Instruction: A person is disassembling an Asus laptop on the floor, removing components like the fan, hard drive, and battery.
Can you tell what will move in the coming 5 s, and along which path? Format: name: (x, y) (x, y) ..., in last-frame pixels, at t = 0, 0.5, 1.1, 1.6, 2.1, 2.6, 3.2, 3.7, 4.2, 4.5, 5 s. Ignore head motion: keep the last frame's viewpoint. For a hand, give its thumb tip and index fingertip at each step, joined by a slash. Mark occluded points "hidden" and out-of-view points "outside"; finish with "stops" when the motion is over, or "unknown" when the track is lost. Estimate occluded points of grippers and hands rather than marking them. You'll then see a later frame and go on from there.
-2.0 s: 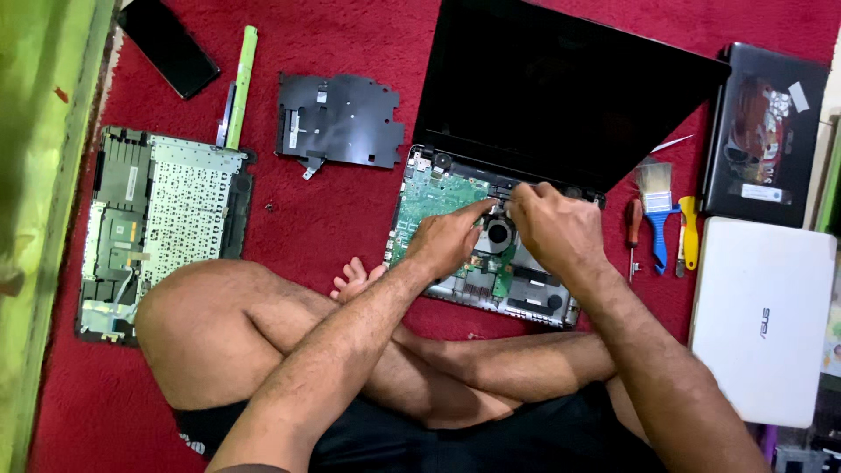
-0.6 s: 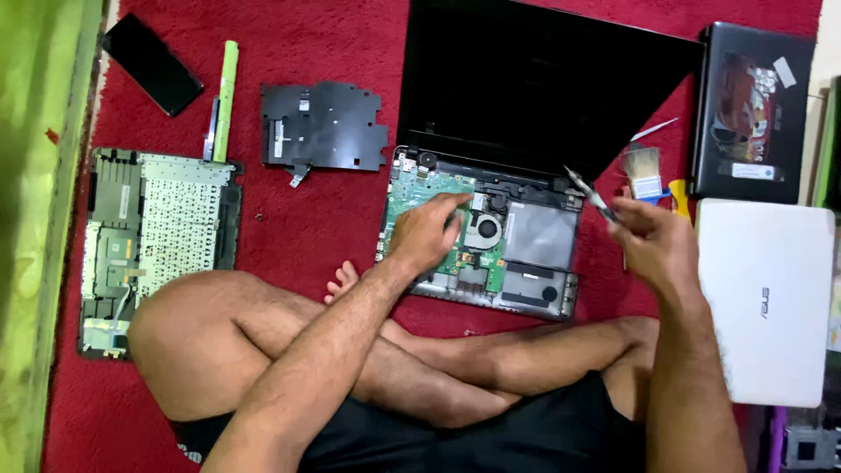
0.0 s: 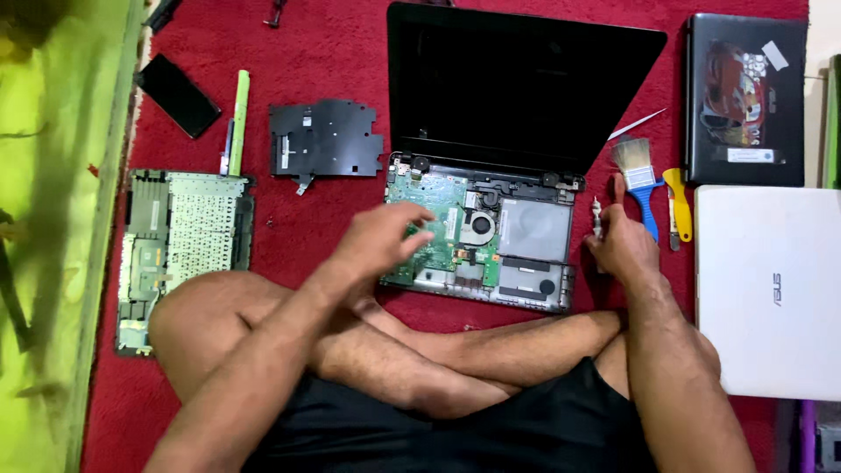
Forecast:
silver and black precision screwdriver: (598, 226) (612, 208) (607, 245) (607, 244) (599, 264) stops
black notched plastic shield sheet: (331, 138) (331, 138) (331, 138) (331, 138) (331, 138) (331, 138) (331, 138) (330, 137) (332, 126) (307, 120) (263, 120)
optical bay hard drive caddy: (284, 151) (284, 151) (284, 151) (284, 151) (284, 151) (283, 145) (283, 138) (286, 141) (288, 133) (251, 123) (190, 113)
left hand: (429, 240)/(431, 224) (432, 269)/(439, 249) (442, 271)/(454, 258) (440, 272)/(456, 260) (442, 270)/(455, 257) (326, 143)/(315, 130) (288, 149)/(270, 142) (298, 153)/(282, 145) (303, 137)/(276, 123) (238, 120)/(223, 112) (151, 116)/(138, 105)
right hand: (588, 240)/(602, 223) (613, 215)/(611, 197) (600, 228)/(615, 213) (595, 231)/(609, 212) (598, 231)/(605, 218) (591, 224)/(603, 217) stops

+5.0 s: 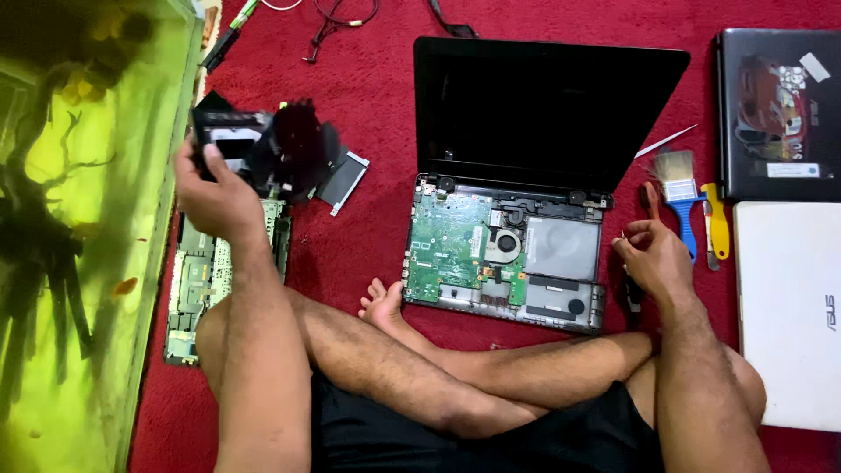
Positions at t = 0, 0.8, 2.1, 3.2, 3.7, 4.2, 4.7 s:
black notched plastic shield sheet: (300, 147) (298, 174) stops
optical bay hard drive caddy: (236, 145) (499, 291) (617, 244) (573, 241) (582, 242) (573, 243) (565, 243)
left hand: (204, 148)/(194, 139) (498, 264)/(512, 225) (414, 202)/(417, 196) (508, 236)/(509, 226) (543, 255)/(543, 224) (538, 262)/(540, 227) (526, 258)/(533, 227)
right hand: (616, 240)/(630, 233) (506, 284)/(511, 215) (640, 220)/(651, 215) (595, 233)/(623, 198) (597, 237)/(616, 204) (589, 237)/(603, 206) (566, 244)/(607, 207)

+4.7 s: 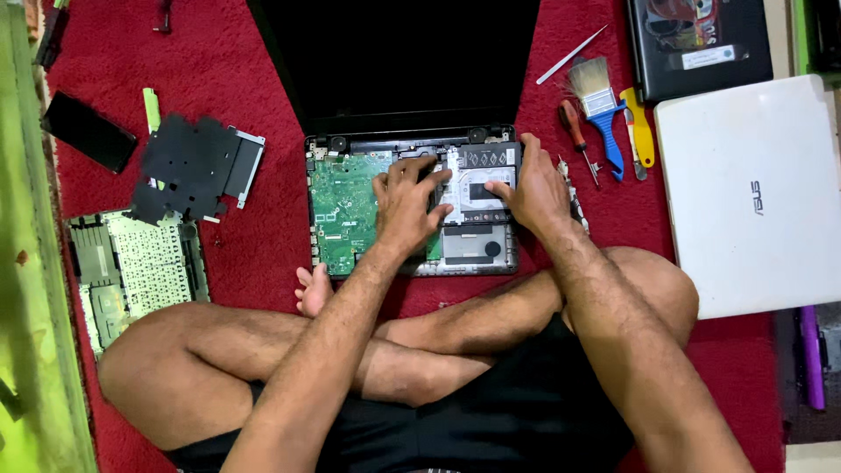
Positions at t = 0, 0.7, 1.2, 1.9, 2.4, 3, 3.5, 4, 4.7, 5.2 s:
left hand: (449, 209)/(449, 176) (453, 213)/(441, 165) (456, 212)/(433, 159) (446, 209)/(432, 172) (438, 214)/(434, 177) (443, 219)/(431, 168) (444, 215)/(434, 171) (446, 212)/(434, 171) (463, 227)/(466, 208) (485, 228)/(491, 221)
right hand: (489, 185)/(523, 137) (469, 206)/(517, 137) (461, 200)/(521, 134) (463, 200)/(518, 135) (469, 200)/(515, 149) (465, 198)/(513, 148) (465, 198)/(511, 149) (501, 196)/(520, 154) (493, 211)/(515, 168) (504, 230)/(502, 223)

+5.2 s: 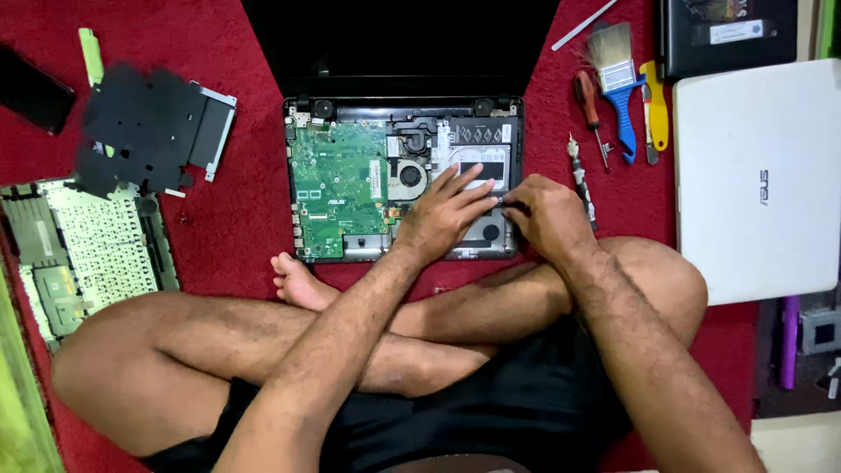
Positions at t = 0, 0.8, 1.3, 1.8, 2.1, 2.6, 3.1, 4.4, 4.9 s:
left hand: (490, 209)/(497, 202) (488, 204)/(498, 194) (497, 206)/(494, 199) (476, 201)/(481, 183) (472, 200)/(456, 156) (474, 207)/(458, 162) (432, 183)/(427, 147) (466, 206)/(448, 158) (470, 202)/(458, 156)
right hand: (507, 211)/(506, 202) (507, 211)/(510, 207) (503, 208)/(502, 199) (511, 192)/(521, 161) (514, 185)/(518, 173) (511, 187)/(514, 179) (492, 181)/(518, 176) (498, 180)/(532, 179) (499, 142)/(526, 157)

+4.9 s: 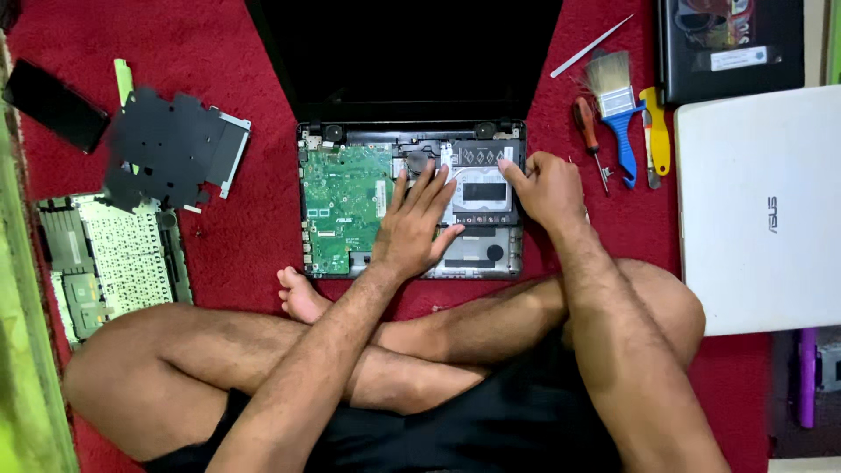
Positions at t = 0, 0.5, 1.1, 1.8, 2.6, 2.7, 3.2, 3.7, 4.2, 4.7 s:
black notched plastic shield sheet: (163, 150) (163, 150) (163, 150) (163, 150) (198, 148) (198, 148) (137, 112) (225, 96) (238, 114) (235, 115)
black SSD in metal bracket: (229, 152) (229, 152) (229, 152) (229, 152) (229, 152) (229, 152) (229, 152) (229, 152) (222, 191) (115, 172)
left hand: (469, 226)/(457, 182) (454, 212)/(436, 172) (335, 249)/(307, 231) (296, 243)/(281, 235) (142, 183)/(125, 178) (145, 183)/(122, 178) (81, 155)/(76, 146) (168, 122)/(171, 117) (242, 202)/(193, 137) (140, 196)/(26, 136)
right hand: (500, 168)/(528, 182) (503, 166)/(529, 166) (497, 249)/(529, 184) (499, 251)/(528, 187) (493, 238)/(528, 187) (492, 230)/(530, 177) stops

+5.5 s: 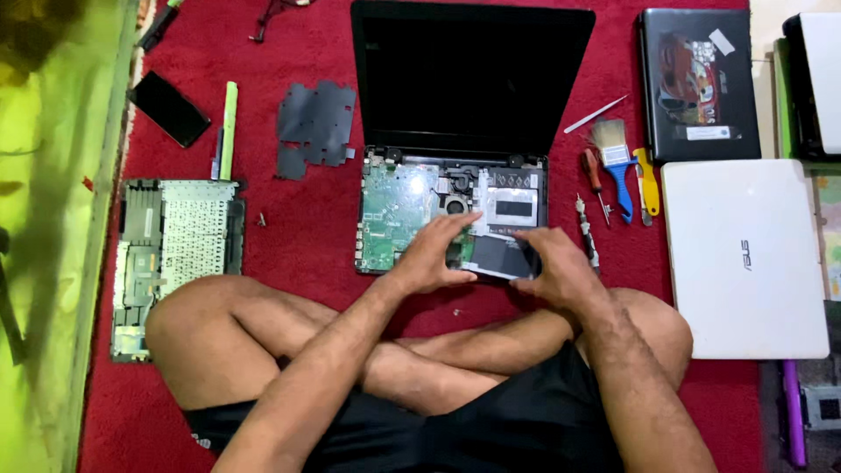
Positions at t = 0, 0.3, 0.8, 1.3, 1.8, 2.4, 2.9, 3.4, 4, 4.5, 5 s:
silver and black precision screwdriver: (586, 231) (586, 231) (586, 231) (586, 231) (586, 231) (586, 231) (586, 231) (586, 231) (591, 209) (449, 180) (444, 181)
left hand: (471, 284)/(479, 215) (465, 268)/(470, 223) (471, 263)/(475, 237) (476, 267)/(481, 250) (477, 257)/(472, 226) (478, 262)/(475, 227) (475, 258)/(477, 227) (452, 204)/(446, 180) (373, 225)/(362, 206) (373, 204)/(359, 201) (425, 190)/(430, 184)
right hand: (516, 286)/(514, 232) (520, 288)/(517, 239) (522, 284)/(517, 239) (501, 282)/(492, 252) (521, 275)/(535, 260) (526, 274)/(533, 262) (532, 232)/(554, 213) (539, 222)/(554, 209) (592, 229)/(601, 215) (447, 199)/(450, 194) (446, 204)/(448, 201)

